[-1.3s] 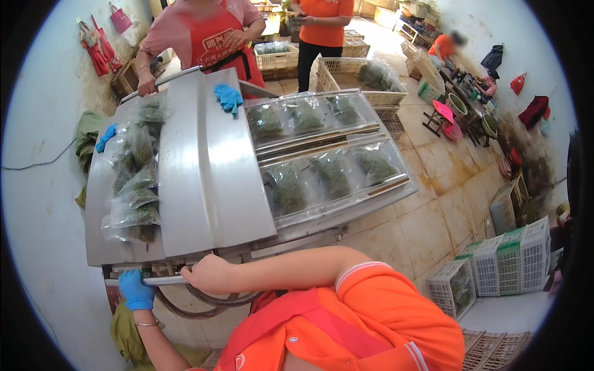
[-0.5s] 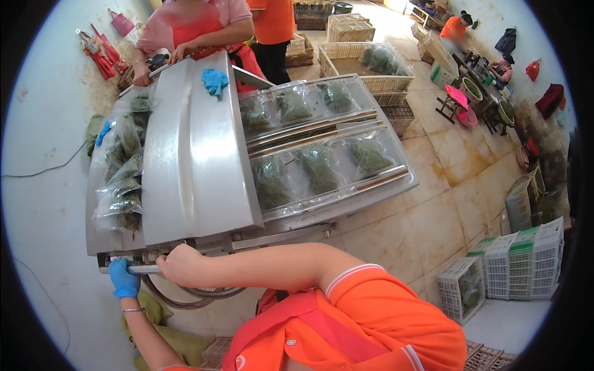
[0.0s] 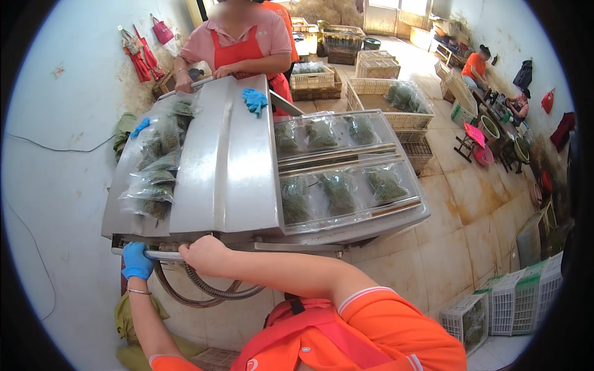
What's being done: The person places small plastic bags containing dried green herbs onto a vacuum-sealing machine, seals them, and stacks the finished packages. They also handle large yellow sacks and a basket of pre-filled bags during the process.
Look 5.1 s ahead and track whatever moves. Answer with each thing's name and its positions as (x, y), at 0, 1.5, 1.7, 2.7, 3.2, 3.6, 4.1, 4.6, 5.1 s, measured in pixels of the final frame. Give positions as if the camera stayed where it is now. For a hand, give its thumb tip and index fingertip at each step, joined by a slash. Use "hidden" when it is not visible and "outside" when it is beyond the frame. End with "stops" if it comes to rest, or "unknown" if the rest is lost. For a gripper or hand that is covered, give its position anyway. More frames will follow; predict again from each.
stainless steel vacuum sealer lid: (198, 160) (328, 177) (326, 179) (315, 163) stops
bunch of vacuum-sealed herb packets: hidden (190, 226) (190, 226) (190, 226) (149, 230) (129, 208) hidden hidden hidden
bunch of vacuum-sealed herb packets: hidden (186, 201) (186, 201) (186, 201) (186, 201) (186, 201) (175, 217) (195, 217) (131, 214)
left hand: (150, 254)/(145, 254) (343, 272)/(339, 272) (346, 265)/(343, 262) (196, 251)/(186, 238) (141, 230)/(139, 225) (128, 217)/(125, 212) (161, 232)/(162, 216) (192, 231)/(196, 212) (141, 228)/(143, 214)
right hand: (198, 260)/(194, 252) (395, 247)/(403, 251) (397, 243)/(405, 245) (242, 229)/(231, 211) (161, 247)/(157, 230) (135, 222)/(136, 207) (164, 233)/(162, 217) (200, 216)/(202, 201) (138, 228)/(139, 211)

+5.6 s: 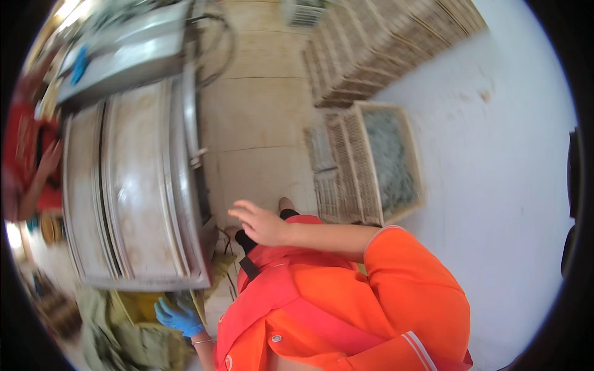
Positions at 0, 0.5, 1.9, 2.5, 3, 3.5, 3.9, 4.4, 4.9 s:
bunch of unsealed clear herb bags: hidden (391, 192) (384, 187) (401, 178) (413, 148) (305, 91) (114, 149) (104, 181) (96, 186)
left hand: (176, 300)/(158, 298) (352, 184)/(361, 163) (383, 185)/(388, 185) (400, 175)/(407, 176) (419, 147)/(428, 142) (319, 84)/(324, 66) (108, 154)/(99, 141) (97, 189)/(79, 195) (99, 194)/(75, 199)
right hand: (245, 226)/(232, 212) (380, 217)/(382, 207) (386, 192)/(388, 192) (405, 182)/(408, 181) (426, 151)/(429, 148) (335, 74)/(332, 67) (110, 135)/(106, 132) (96, 175)/(87, 168) (109, 185)/(80, 167)

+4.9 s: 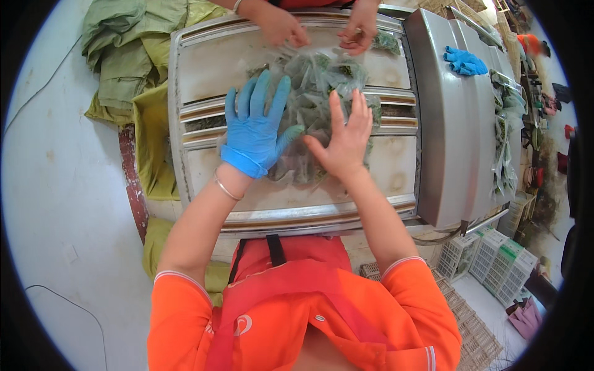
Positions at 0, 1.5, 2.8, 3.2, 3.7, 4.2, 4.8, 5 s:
small clear bag of green herbs: hidden hidden (259, 191) (271, 198) (265, 188) (268, 187) (255, 191) (255, 191)
small clear bag of green herbs: hidden hidden hidden hidden hidden hidden (308, 165) (318, 158)
left hand: (294, 127)/(286, 82) (219, 211)/(214, 188) (250, 185)/(264, 187) (260, 201)/(264, 196) (255, 204)/(259, 181) (248, 201)/(274, 184) (294, 207)/(299, 195) (306, 185)/(312, 176)
right hand: (305, 137)/(334, 91) (248, 207)/(249, 197) (270, 205)/(268, 200) (288, 210)/(297, 204) (284, 204)/(282, 194) (281, 218)/(282, 213) (321, 156)/(336, 149) (329, 146)/(339, 145)

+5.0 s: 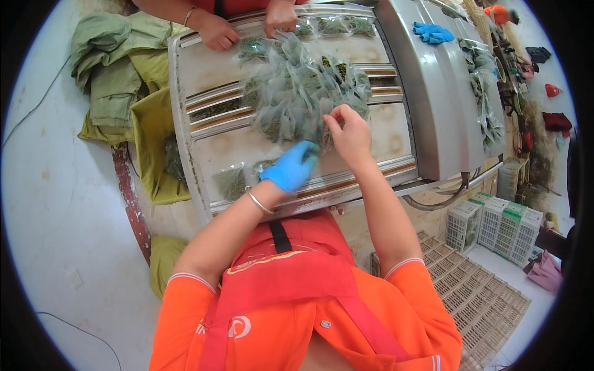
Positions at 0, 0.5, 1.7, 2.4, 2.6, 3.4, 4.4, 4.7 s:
small clear bag of green herbs: (320, 130) (338, 124) (305, 165) stops
small clear bag of green herbs: (358, 144) (358, 144) (358, 144) (358, 144) (360, 143) (351, 173) (347, 155) (350, 158)
left hand: (313, 160)/(316, 151) (316, 148)/(321, 136) (295, 180)/(299, 154) (289, 183)/(314, 165) (305, 204)/(318, 189) (344, 182)/(334, 163) (323, 171)/(345, 154) (331, 188)/(346, 173)
right hand: (328, 118)/(337, 116) (347, 118)/(348, 118) (322, 170)/(322, 163) (327, 194)/(329, 185) (357, 147)/(368, 129) (364, 178)/(367, 171) (353, 182)/(356, 177) (362, 145)/(366, 138)

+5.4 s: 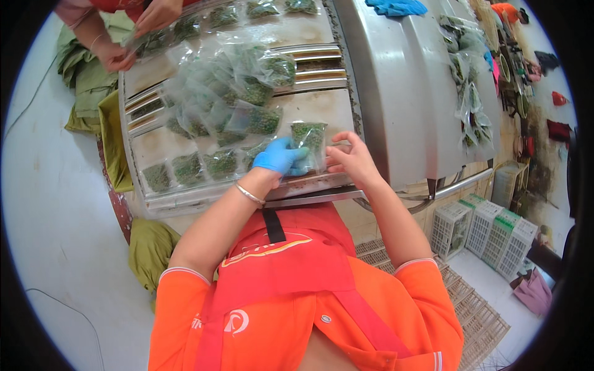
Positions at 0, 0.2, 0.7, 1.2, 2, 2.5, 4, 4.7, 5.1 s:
small clear bag of green herbs: (308, 144) (299, 144) (299, 146) (299, 141) (296, 158) stops
small clear bag of green herbs: (258, 120) (258, 120) (258, 120) (258, 120) (258, 120) (252, 123) (331, 136) stops
left hand: (306, 149)/(303, 149) (297, 153)/(293, 142) (287, 164)/(279, 139) (277, 155)/(303, 136) (288, 191)/(296, 178) (283, 181)/(289, 177) (310, 155)/(337, 135) (287, 192)/(292, 179) (186, 123)/(176, 109)
right hand: (330, 147)/(333, 139) (323, 151)/(329, 141) (321, 152)/(318, 146) (312, 183)/(315, 168) (317, 183)/(318, 174) (271, 120)/(272, 113) (343, 169)/(346, 160) (321, 180)/(315, 164) (202, 129)/(193, 71)

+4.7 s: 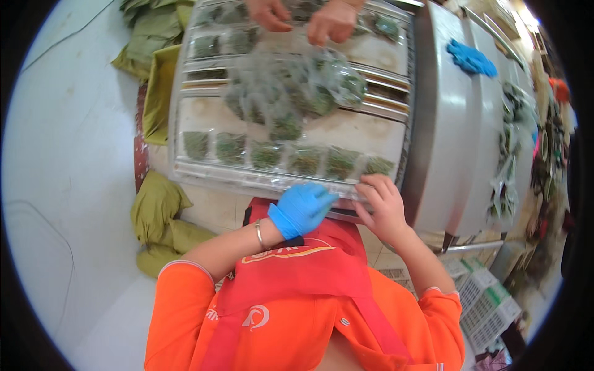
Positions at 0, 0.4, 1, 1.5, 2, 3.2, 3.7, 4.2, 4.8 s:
bunch of unsealed clear herb bags: (292, 91) (292, 91) (287, 90) (282, 87) (254, 65) stops
small clear bag of green herbs: hidden (243, 98) (212, 90) (216, 91) (215, 91) (198, 115) (211, 116) (206, 111) (186, 109)
small clear bag of green herbs: hidden hidden hidden hidden (259, 103) (263, 150) (263, 150) (263, 150) (248, 117)
left hand: (321, 201)/(329, 191) (244, 103)/(237, 86) (214, 88)/(213, 76) (224, 85)/(220, 80) (209, 86)/(215, 80) (193, 102)/(197, 102) (228, 127)/(215, 106) (222, 113)/(213, 90) (231, 106)/(232, 102)
right hand: (356, 202)/(357, 185) (261, 116)/(271, 58) (269, 119)/(267, 84) (262, 114)/(259, 89) (262, 99)/(269, 96) (216, 106)/(219, 100) (244, 99)/(239, 93) (249, 118)/(251, 112) (257, 94)/(264, 83)

